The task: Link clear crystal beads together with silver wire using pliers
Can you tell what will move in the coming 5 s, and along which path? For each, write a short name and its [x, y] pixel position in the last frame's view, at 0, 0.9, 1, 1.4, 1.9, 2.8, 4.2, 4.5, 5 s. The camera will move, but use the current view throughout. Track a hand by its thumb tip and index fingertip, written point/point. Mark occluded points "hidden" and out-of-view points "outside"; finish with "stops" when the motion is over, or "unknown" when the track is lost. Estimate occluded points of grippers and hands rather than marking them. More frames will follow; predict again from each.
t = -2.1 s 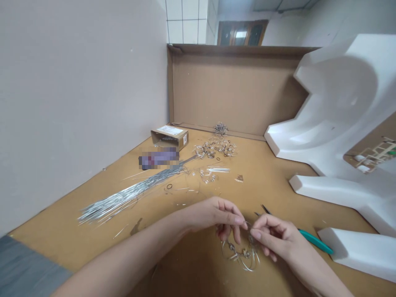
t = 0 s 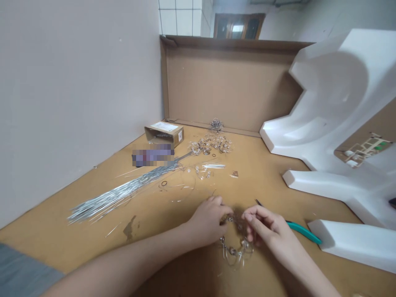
crystal bead and silver wire ring: [236, 241] [234, 249] [234, 249] [233, 248] [234, 255] [227, 246] [234, 246] [236, 245] [234, 249]
left hand: [223, 223]/[231, 220] [227, 226]/[226, 223] [227, 227]/[227, 224] [228, 228]/[228, 226] [234, 226]/[244, 216] [225, 216]/[235, 213] [226, 218]/[238, 217] [227, 218]/[238, 217] [230, 219]/[235, 223]
right hand: [245, 213]/[244, 224] [241, 228]/[241, 238] [241, 227]/[239, 236] [243, 232]/[244, 244] [241, 224]/[239, 233] [235, 234]/[242, 232] [244, 228]/[239, 224] [242, 225]/[238, 227] [244, 227]/[244, 230]

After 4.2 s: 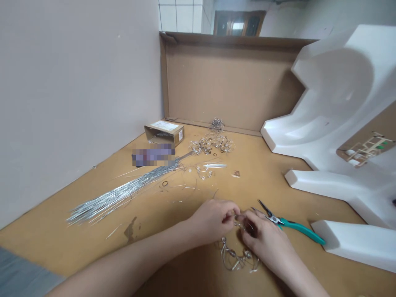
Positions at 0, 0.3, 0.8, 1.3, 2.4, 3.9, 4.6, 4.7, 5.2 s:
left hand: [229, 219]/[241, 218] [230, 220]/[241, 218] [233, 220]/[238, 225] [235, 225]/[233, 229] [237, 226]/[236, 228] [226, 221]/[233, 224] [232, 212]/[239, 216] [231, 216]/[239, 219] [230, 219]/[237, 221]
right hand: [247, 229]/[242, 225] [245, 226]/[241, 228] [247, 228]/[247, 231] [245, 227]/[244, 230] [248, 229]/[239, 225] [251, 231]/[244, 234] stops

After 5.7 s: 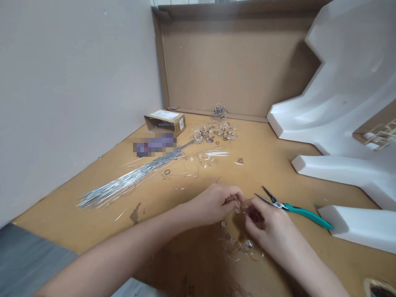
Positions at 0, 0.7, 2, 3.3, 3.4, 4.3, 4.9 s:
left hand: [235, 202]/[244, 207] [234, 206]/[241, 208] [230, 207]/[240, 210] [235, 213]/[239, 211] [236, 211]/[238, 211] [237, 210]/[241, 212] [237, 214]/[242, 216]
right hand: [249, 217]/[246, 218] [250, 220]/[247, 220] [245, 219]/[246, 220] [243, 215]/[242, 220] [243, 214]/[243, 220] [243, 216]/[244, 209] [282, 222]/[281, 201]

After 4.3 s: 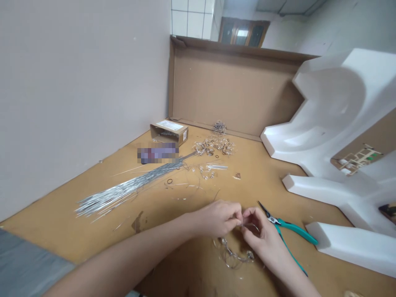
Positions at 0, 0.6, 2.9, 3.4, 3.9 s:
crystal bead and silver wire ring: [236, 245] [238, 249] [234, 261] stops
green-handled needle-nose pliers: [279, 225] [279, 226] [283, 251] stops
left hand: [239, 221]/[242, 224] [238, 225]/[242, 228] [242, 231]/[241, 236] [243, 234]/[242, 239] [242, 231]/[241, 235]
right hand: [243, 228]/[244, 221] [277, 236]/[276, 216] [332, 272]/[285, 242] unknown

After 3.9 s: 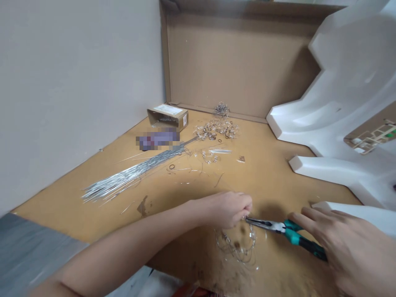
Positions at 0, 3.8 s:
crystal bead and silver wire ring: [239, 241] [245, 225]
green-handled needle-nose pliers: [290, 230] [300, 249]
left hand: [246, 212]/[245, 216] [251, 212]/[248, 205]
right hand: [338, 253]/[295, 227] [313, 265]/[296, 245]

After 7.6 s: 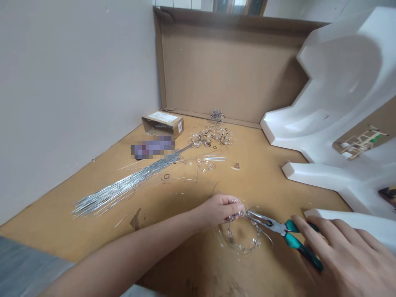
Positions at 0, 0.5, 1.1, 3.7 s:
crystal bead and silver wire ring: [242, 231] [240, 228] [242, 227] [233, 215]
green-handled needle-nose pliers: [289, 232] [287, 230] [290, 234] [278, 216]
left hand: [248, 207]/[240, 217] [246, 206]/[240, 216] [246, 207]/[241, 218] [233, 190]/[229, 201]
right hand: [326, 253]/[294, 224] [329, 252]/[295, 223] [339, 255]/[299, 227] [296, 228]/[283, 217]

